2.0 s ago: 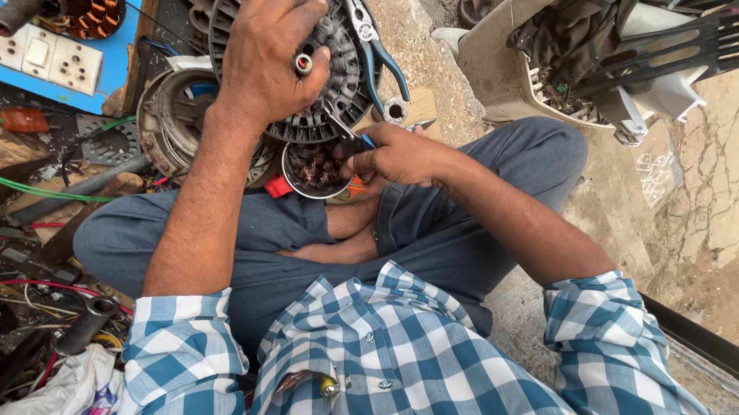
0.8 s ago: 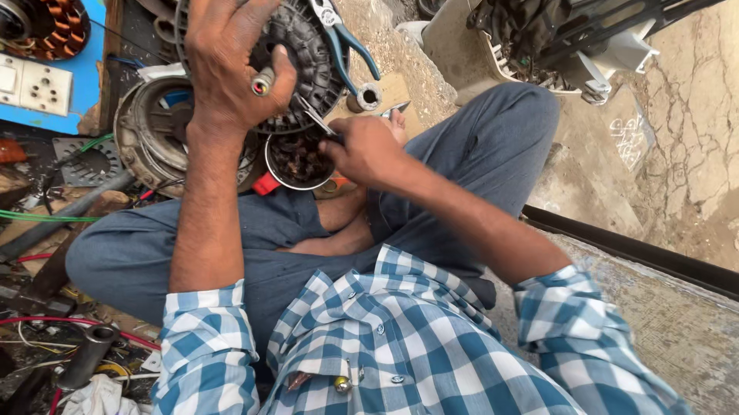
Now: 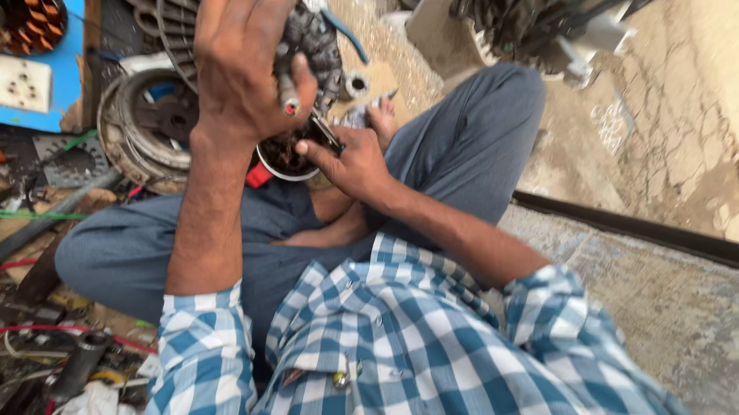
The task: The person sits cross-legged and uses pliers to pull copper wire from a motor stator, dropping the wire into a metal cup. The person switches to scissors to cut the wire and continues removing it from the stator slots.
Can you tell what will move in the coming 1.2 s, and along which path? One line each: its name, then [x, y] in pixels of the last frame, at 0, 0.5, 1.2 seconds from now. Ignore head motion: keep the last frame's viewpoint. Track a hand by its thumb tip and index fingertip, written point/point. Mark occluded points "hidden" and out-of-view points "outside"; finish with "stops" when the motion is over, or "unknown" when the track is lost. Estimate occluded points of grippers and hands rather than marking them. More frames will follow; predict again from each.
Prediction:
dark cutting pliers with one blue grip: [329, 137] [348, 129] [331, 117]
left hand: [290, 54]/outside [288, 59]/[287, 4] [293, 59]/outside
right hand: [302, 154]/[324, 153] [353, 147]/[356, 132] [328, 134]/[336, 133]

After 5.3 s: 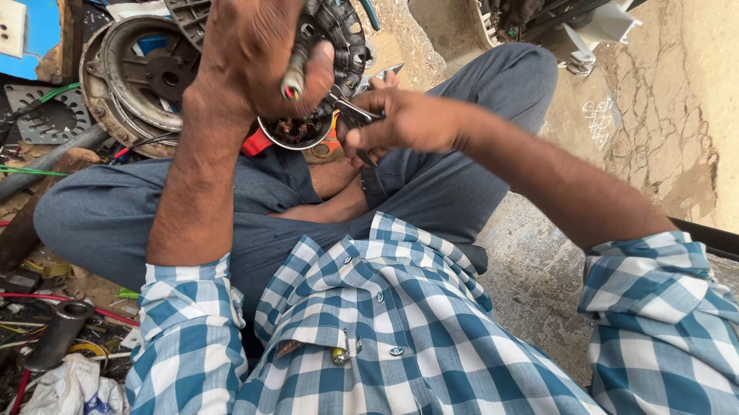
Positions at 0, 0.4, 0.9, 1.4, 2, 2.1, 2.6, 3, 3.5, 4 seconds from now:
dark motor stator with metal shaft: [305, 52] [290, 23] [283, 18] [267, 9] [288, 35] [280, 21] [257, 11] [262, 14] [255, 15] [264, 14]
dark cutting pliers with one blue grip: [358, 112] [323, 111] [317, 91] [342, 74] [342, 97] [338, 92] [321, 82] [325, 67] [342, 91] [358, 92]
left hand: [313, 49]/outside [304, 21]/outside [301, 16]/outside [289, 13]/outside [308, 35]/outside [302, 27]/outside outside [288, 9]/outside outside outside
right hand: [347, 139]/[344, 141] [316, 138]/[315, 121] [303, 123]/[328, 112] [343, 102]/[342, 99] [328, 136]/[332, 113] [318, 130]/[332, 108] [328, 98]/[324, 79] [335, 89]/[346, 99] [313, 104]/[336, 102] [351, 109]/[361, 105]

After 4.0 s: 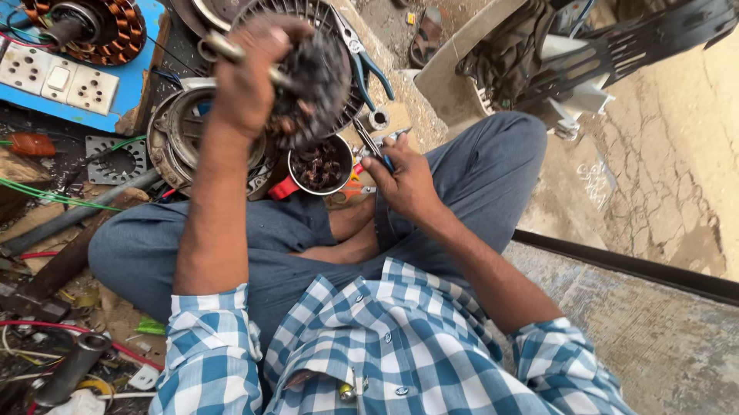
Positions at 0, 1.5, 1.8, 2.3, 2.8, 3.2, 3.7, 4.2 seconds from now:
dark motor stator with metal shaft: [305, 88] [290, 92] [295, 89] [294, 90] [297, 78] [288, 91] [304, 106] [308, 90]
dark cutting pliers with one blue grip: [374, 149] [388, 147] [379, 159] [554, 89] [544, 81] [359, 147] stops
left hand: [279, 42]/[290, 32] [300, 76]/[304, 26] [301, 77]/[303, 28] [297, 67]/[299, 23] [294, 61]/[294, 9] [298, 72]/[299, 24] [327, 85]/[331, 46] [329, 85]/[328, 42]
right hand: [368, 163]/[376, 159] [390, 193]/[374, 170] [386, 197]/[363, 182] [546, 114]/[514, 78] [536, 98]/[522, 66] [369, 169]/[350, 166] [379, 142]/[356, 170] [350, 168]/[356, 167]

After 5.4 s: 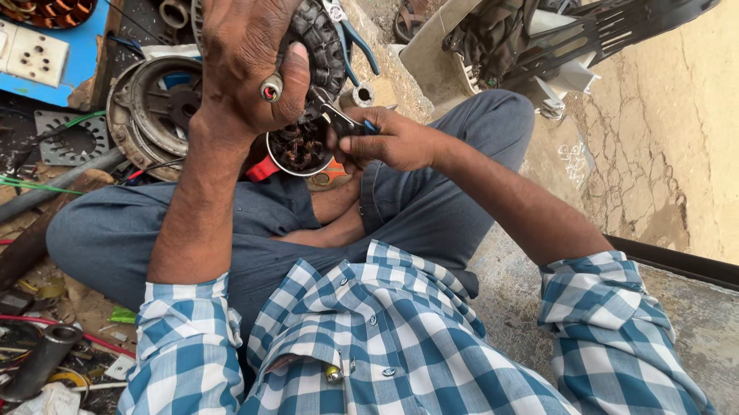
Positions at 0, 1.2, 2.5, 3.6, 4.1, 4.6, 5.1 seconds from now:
dark motor stator with metal shaft: [286, 67] [298, 66] [299, 59] hidden hidden [222, 53] [255, 47]
dark cutting pliers with one blue grip: [349, 122] [339, 129] [343, 116] hidden hidden [378, 33] [333, 127]
left hand: [291, 58]/outside [312, 62]/[317, 11] [312, 59]/[311, 1] unknown
right hand: [341, 147]/[333, 149] [320, 144]/[347, 139] [345, 139]/[346, 136] unknown

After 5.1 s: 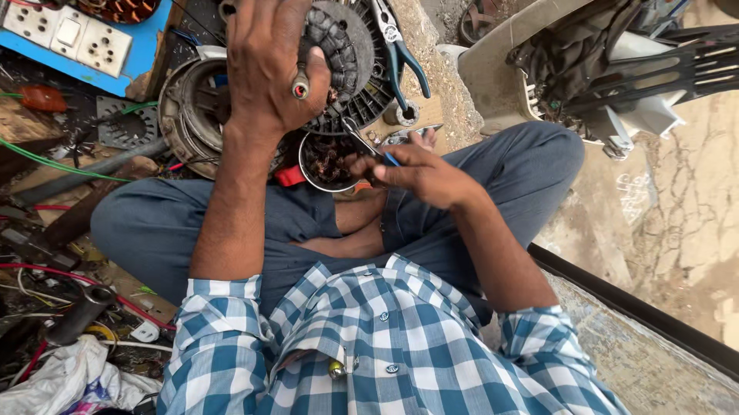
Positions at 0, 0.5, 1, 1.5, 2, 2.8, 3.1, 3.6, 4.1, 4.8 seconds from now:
dark motor stator with metal shaft: [303, 65] [308, 73] [308, 83] [317, 87] [324, 94] [338, 107] [343, 113] [344, 111] [326, 113] [347, 126]
dark cutting pliers with one blue grip: [369, 148] [369, 133] [361, 138] [439, 144] [386, 164] [394, 169] [395, 166] [390, 163] [372, 165] [397, 171]
left hand: [311, 63]/outside [321, 70]/[315, 15] [321, 76]/[319, 18] [281, 42]/[309, 12] [341, 83]/[335, 24] [358, 108]/[354, 47] [367, 113]/[364, 54] [359, 107]/[358, 53] [331, 99]/[342, 55] [351, 125]/[357, 60]
right hand: [376, 171]/[358, 166] [378, 145]/[363, 156] [347, 146]/[363, 156] [420, 182]/[409, 162] [391, 182]/[374, 179] [410, 185]/[390, 190] [407, 177]/[392, 184] [409, 163]/[395, 181] [390, 158]/[372, 179] [391, 190]/[392, 194]

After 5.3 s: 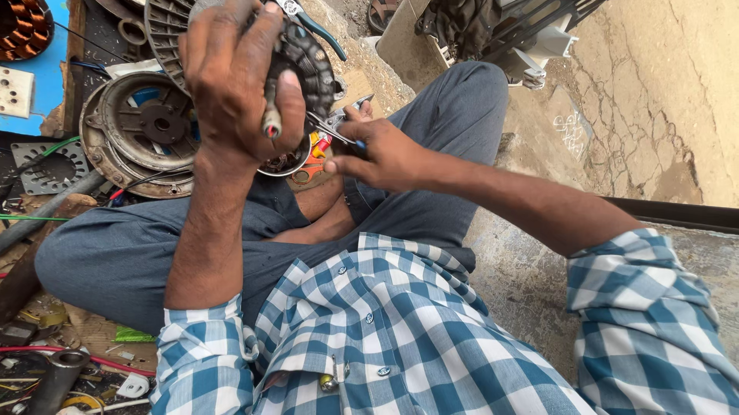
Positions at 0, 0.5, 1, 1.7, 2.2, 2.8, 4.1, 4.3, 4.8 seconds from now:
dark motor stator with metal shaft: [279, 81] [232, 70] [237, 72] [243, 75] [266, 78] [265, 79] [251, 81] [249, 81] [247, 74]
dark cutting pliers with one blue grip: [341, 137] [344, 123] [328, 208] [325, 137] [326, 126] [323, 137] [372, 112] [372, 124] [353, 124]
left hand: [281, 71]/[276, 14] [231, 47]/[226, 1] unknown
right hand: [336, 165]/[348, 147] [338, 142]/[349, 128] [329, 234]/[317, 222] [351, 169]/[322, 160] [325, 128]/[326, 153] [304, 173]/[318, 150] [370, 124]/[355, 119] [369, 134]/[361, 127] [372, 178]/[354, 156]

